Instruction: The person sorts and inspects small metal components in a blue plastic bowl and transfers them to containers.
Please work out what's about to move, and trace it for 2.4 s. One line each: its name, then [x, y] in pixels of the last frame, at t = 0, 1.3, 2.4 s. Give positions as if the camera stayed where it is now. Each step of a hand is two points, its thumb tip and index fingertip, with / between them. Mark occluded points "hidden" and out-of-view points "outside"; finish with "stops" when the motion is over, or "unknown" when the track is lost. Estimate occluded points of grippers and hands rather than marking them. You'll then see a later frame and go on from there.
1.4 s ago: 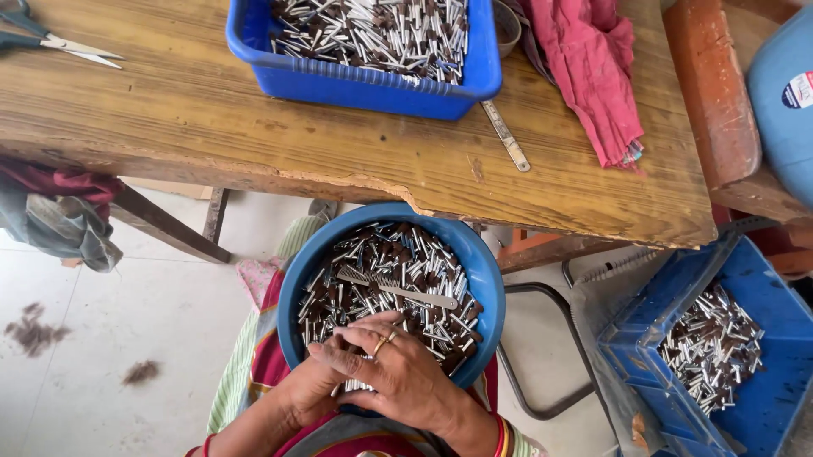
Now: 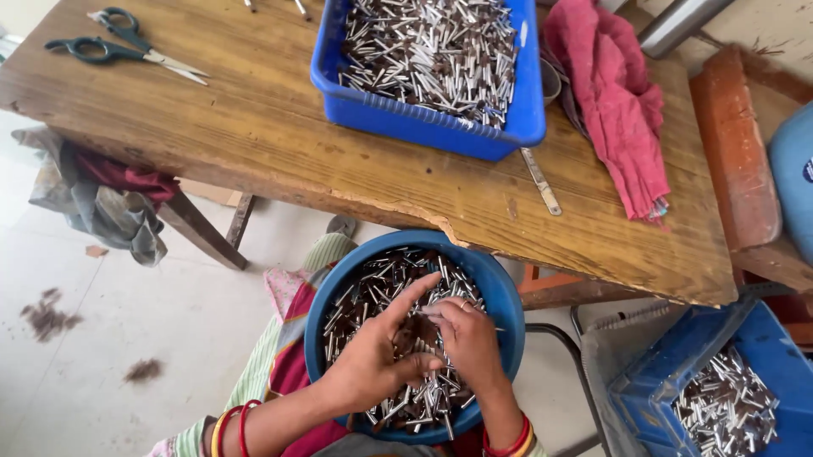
bunch of small metal components: [419, 335] [409, 333] [401, 373]
left hand: [434, 362]/[430, 274] [421, 337]/[433, 324] [420, 378]/[424, 346]
right hand: [440, 317]/[435, 308] [415, 379]/[411, 314] [390, 400]/[393, 329]

